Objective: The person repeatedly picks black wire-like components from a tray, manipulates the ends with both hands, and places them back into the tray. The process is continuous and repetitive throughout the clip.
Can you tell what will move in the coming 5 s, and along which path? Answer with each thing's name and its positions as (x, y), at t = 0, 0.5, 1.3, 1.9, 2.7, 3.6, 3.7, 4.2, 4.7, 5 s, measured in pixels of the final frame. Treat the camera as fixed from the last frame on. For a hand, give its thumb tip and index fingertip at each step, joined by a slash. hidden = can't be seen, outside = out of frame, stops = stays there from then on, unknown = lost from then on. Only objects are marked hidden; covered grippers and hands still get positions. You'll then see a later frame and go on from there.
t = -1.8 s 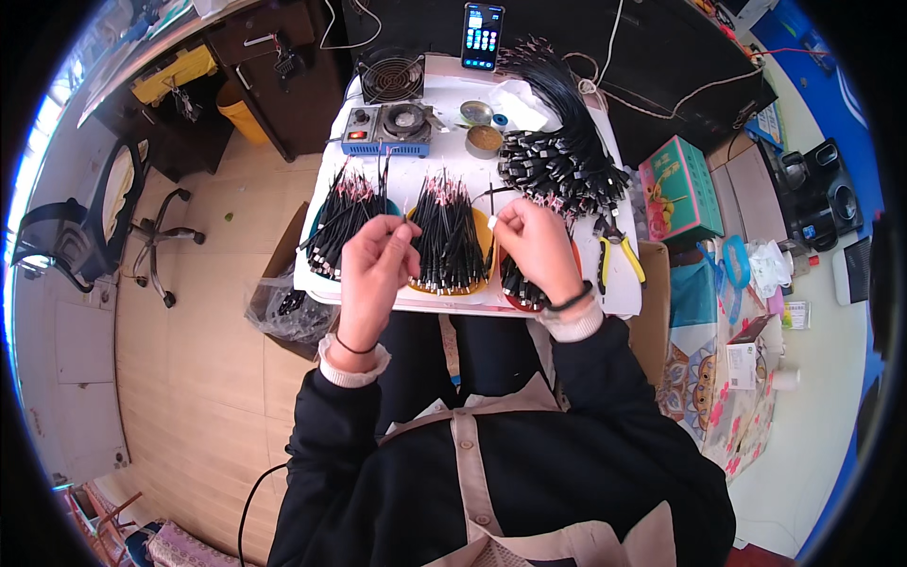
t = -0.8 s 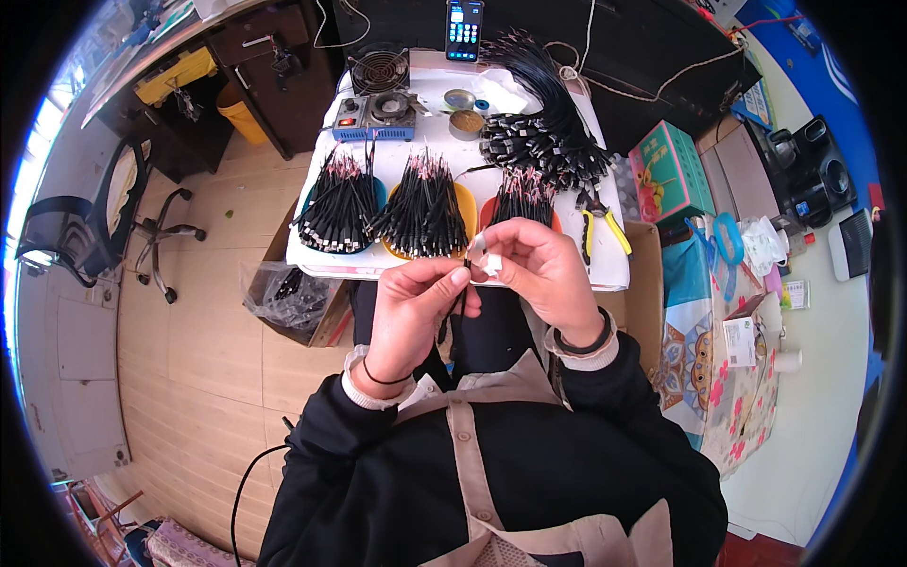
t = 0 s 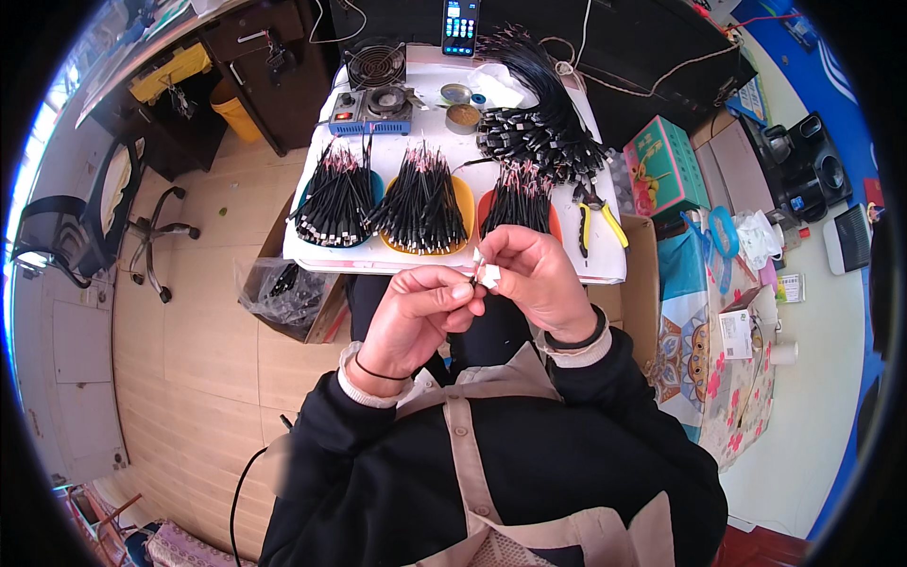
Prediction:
short black cable: (471, 281) (469, 278) (478, 276) (473, 255) (500, 241) (522, 283) (520, 281) (517, 281) (514, 284) (495, 265)
short black cable: (473, 276) (471, 274) (479, 275) (474, 254) (501, 240) (524, 282) (522, 280) (518, 279) (516, 283) (496, 265)
short black cable: hidden hidden hidden (543, 231) (581, 203) (530, 281) (528, 279) (521, 278) (517, 283) (498, 266)
left hand: (459, 286)/(470, 287) (460, 288)/(468, 283) (473, 290)/(480, 281) (470, 259)/(478, 261) (497, 243)/(506, 243) (515, 286)/(527, 286) (513, 284)/(525, 281) (511, 282)/(523, 282) (510, 292)/(523, 298) (491, 269)/(499, 278)
right hand: (487, 274)/(481, 260) (484, 270)/(476, 261) (511, 256)/(491, 246) (550, 219)/(555, 225) (589, 185)/(593, 185) (539, 279)/(538, 273) (539, 274)/(534, 267) (536, 271)/(527, 266) (530, 273)/(518, 271) (573, 144)/(571, 145)

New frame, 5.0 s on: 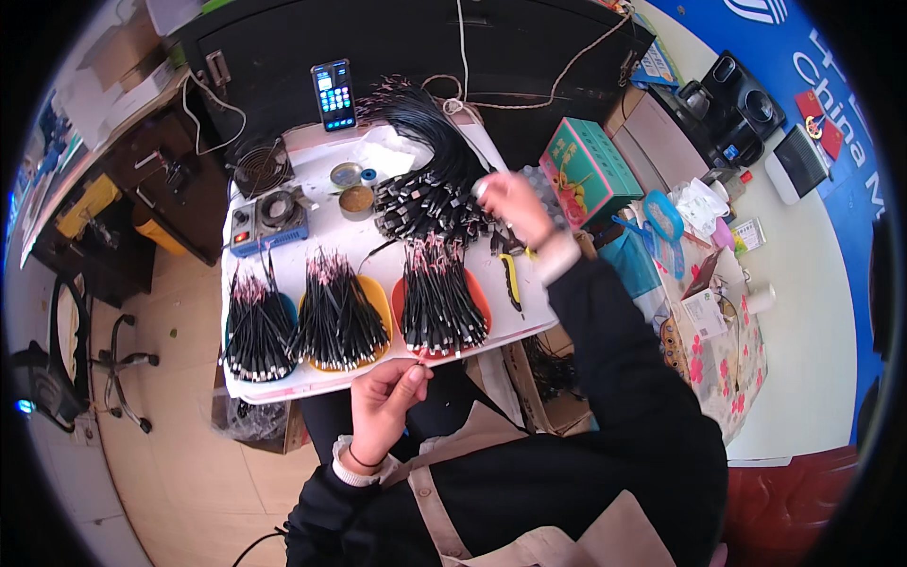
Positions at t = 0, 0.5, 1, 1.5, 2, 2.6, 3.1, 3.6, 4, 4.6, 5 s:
short black cable: (421, 364) (403, 347) (389, 364) (371, 385) (351, 410) (388, 412) (412, 409) (412, 412) (413, 420) (424, 421) (415, 403)
short black cable: (422, 364) (405, 345) (390, 363) (373, 384) (352, 408) (389, 411) (413, 408) (413, 410) (414, 419) (425, 419) (415, 402)
short black cable: (424, 364) (406, 347) (392, 364) (375, 385) (354, 409) (391, 412) (415, 409) (415, 411) (416, 420) (426, 420) (417, 403)
long black USB cable: hidden hidden (430, 447) (432, 395) (375, 409) (401, 411) (423, 413) (420, 414) (417, 425) (424, 424) (414, 407)
left hand: (417, 370)/(429, 375) (399, 354)/(414, 360) (406, 258)/(424, 267) (374, 403)/(383, 393) (351, 420)/(356, 407) (377, 418)/(397, 416) (408, 417)/(424, 414) (405, 421)/(422, 418) (406, 427)/(425, 428) (417, 427)/(430, 417) (409, 414)/(423, 408)
right hand: (477, 191)/(476, 193) (493, 144)/(504, 146) (425, 460)/(429, 449) (467, 384)/(449, 367) (380, 416)/(368, 397) (407, 415)/(403, 403) (432, 398)/(422, 390) (430, 411)/(423, 398) (428, 416)/(419, 410) (425, 411)/(406, 388) (429, 381)/(424, 381)

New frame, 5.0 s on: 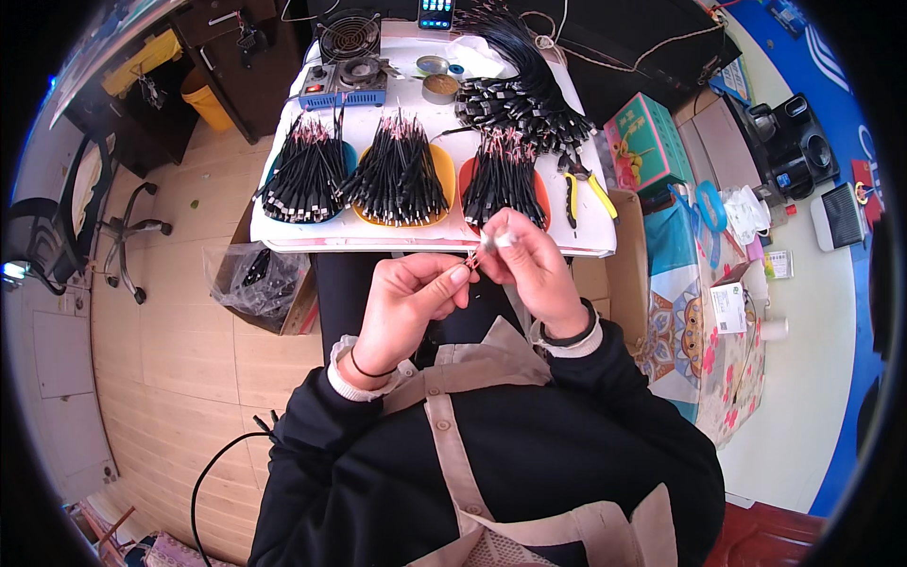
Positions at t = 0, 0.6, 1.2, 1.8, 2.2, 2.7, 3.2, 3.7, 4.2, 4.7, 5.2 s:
short black cable: (471, 264) (475, 295) (488, 297) (488, 292) (484, 294) (483, 311) (462, 319) (474, 314) (480, 328) (494, 287) (485, 233)
short black cable: (472, 262) (476, 294) (490, 297) (489, 292) (486, 294) (485, 311) (464, 319) (476, 314) (481, 328) (496, 288) (487, 233)
short black cable: (473, 264) (477, 295) (490, 298) (489, 293) (486, 295) (485, 312) (464, 321) (476, 316) (481, 330) (496, 289) (487, 234)
long black USB cable: (469, 268) (472, 299) (486, 299) (486, 294) (482, 296) (481, 313) (460, 322) (472, 315) (477, 330) (491, 289) (482, 234)
left hand: (462, 274)/(477, 273) (458, 300)/(475, 305) (476, 306)/(482, 302) (471, 312)/(480, 290) (472, 300)/(478, 296) (474, 317)/(481, 316) (454, 324)/(461, 320) (465, 317)/(471, 314) (468, 326)/(479, 328) (475, 290)/(487, 282) (472, 241)/(483, 237)
right hand: (499, 236)/(486, 244) (513, 287)/(512, 263) (505, 300)/(506, 286) (501, 297)/(510, 284) (510, 298)/(513, 289) (508, 301)/(502, 279) (525, 285)/(527, 273) (493, 318)/(490, 304) (499, 332)/(499, 320) (515, 284)/(508, 280) (494, 238)/(502, 220)

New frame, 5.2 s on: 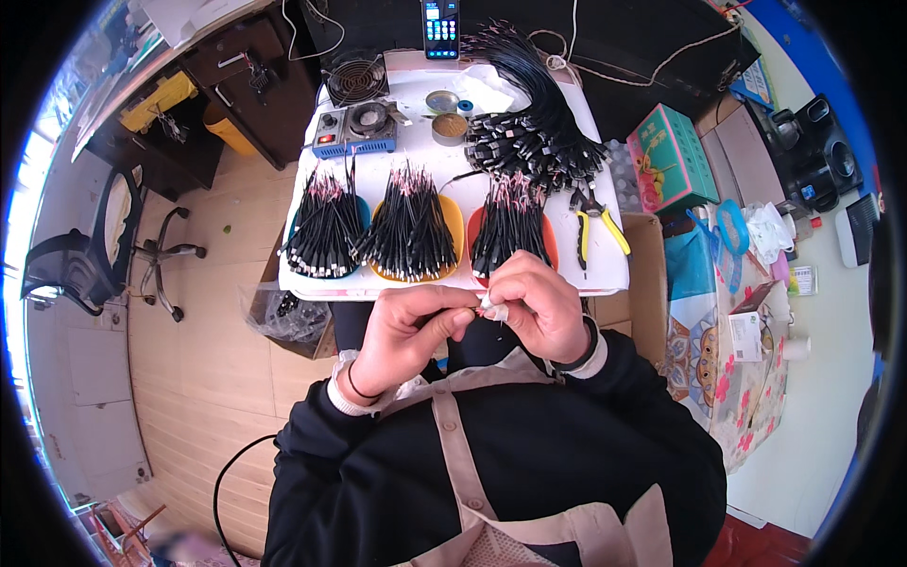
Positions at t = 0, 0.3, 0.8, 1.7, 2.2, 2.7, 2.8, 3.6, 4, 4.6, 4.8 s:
long black USB cable: (475, 309) (441, 182) (386, 306) (399, 298) (396, 306) (399, 309) (402, 302) (783, 302) (623, 268) hidden hidden
short black cable: hidden hidden hidden hidden hidden hidden hidden hidden hidden (322, 222) (260, 231)
left hand: (467, 314)/(477, 309) (430, 189)/(435, 186) (445, 129)/(446, 130) (392, 113)/(390, 110) (353, 125)/(349, 122) (356, 123)/(354, 118) (361, 123)/(360, 115) (453, 200)/(458, 166) (309, 230)/(306, 227) (324, 213)/(318, 215) (244, 215)/(250, 215)
right hand: (485, 314)/(492, 298) (523, 244)/(514, 223) (508, 271)/(497, 260) (503, 284)/(494, 274) (486, 297)/(476, 288) (485, 301)/(475, 292) (490, 302)/(481, 294) (760, 321)/(743, 311) (611, 276)/(605, 285) (669, 278)/(666, 272) (677, 245)/(672, 235)

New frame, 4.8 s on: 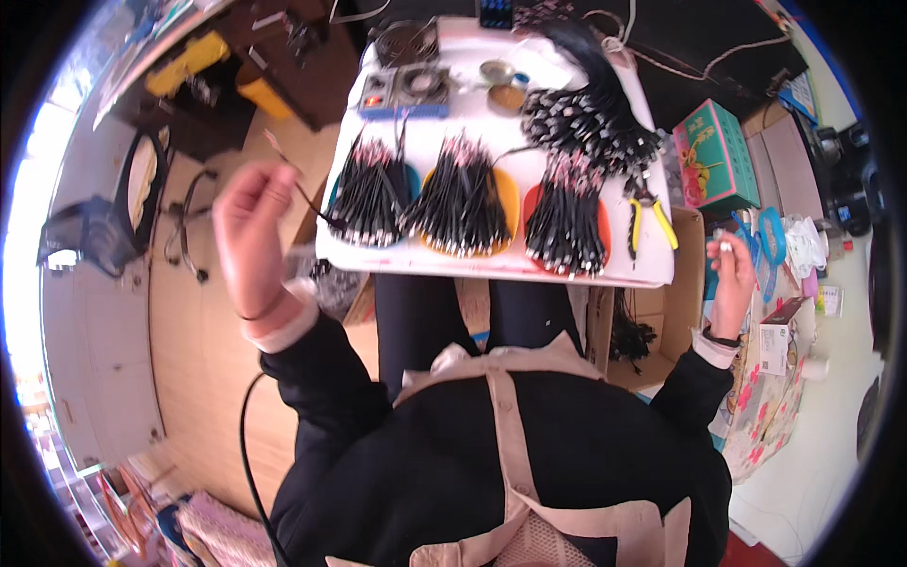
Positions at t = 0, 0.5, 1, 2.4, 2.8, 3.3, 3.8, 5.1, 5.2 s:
short black cable: (303, 193) (345, 365) hidden hidden hidden hidden (450, 246) (446, 265) (464, 287)
short black cable: hidden hidden hidden hidden hidden hidden hidden (454, 288) (469, 272)
left hand: (285, 174)/(292, 176) (368, 352)/(370, 336) (57, 368)/(69, 336) (401, 548)/(405, 541) (380, 505)/(387, 501) (308, 432)/(315, 421) (418, 222)/(451, 221) (413, 241)/(429, 240) (459, 261)/(475, 256)
right hand: (724, 247)/(719, 236) (330, 375)/(325, 371) (460, 474)/(399, 458) (531, 359)/(520, 351) (655, 276)/(642, 275) (853, 325)/(850, 332) (491, 257)/(482, 249) (477, 271)/(455, 262) (494, 315)/(474, 303)

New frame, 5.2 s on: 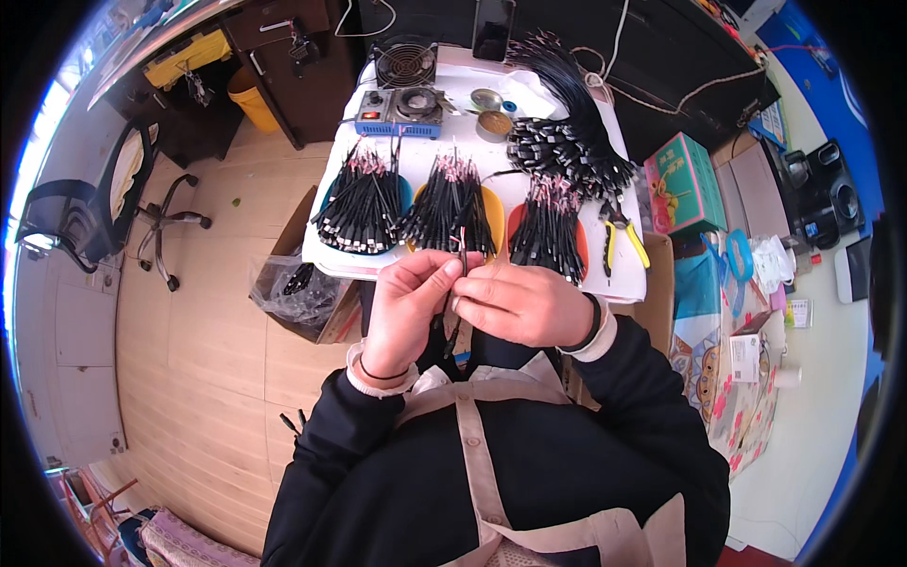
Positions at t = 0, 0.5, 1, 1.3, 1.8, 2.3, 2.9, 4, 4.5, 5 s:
short black cable: (456, 291) (508, 292) (510, 290) (509, 295) (511, 299) (519, 302) (507, 272) (531, 263) (532, 274) hidden
short black cable: (462, 276) (513, 287) (513, 287) (512, 292) (514, 298) (520, 301) (509, 271) (532, 261) (533, 273) hidden
short black cable: hidden hidden hidden hidden hidden hidden (563, 239) (536, 285) (535, 279) hidden
left hand: (452, 267)/(467, 263) (497, 290)/(512, 299) (501, 295)/(514, 293) (500, 301)/(514, 303) (499, 302)/(514, 302) (516, 309)/(523, 304) (508, 276)/(511, 278) (528, 271)/(536, 262) (531, 281)/(538, 275) (522, 291)/(535, 289)
right hand: (485, 318)/(467, 306) (524, 285)/(514, 271) (529, 289)/(527, 285) (532, 288)/(522, 278) (530, 299)/(531, 293) (527, 283)/(513, 283) (569, 225)/(575, 230) (538, 293)/(539, 289) (548, 276)/(550, 265) (548, 287)/(544, 278)

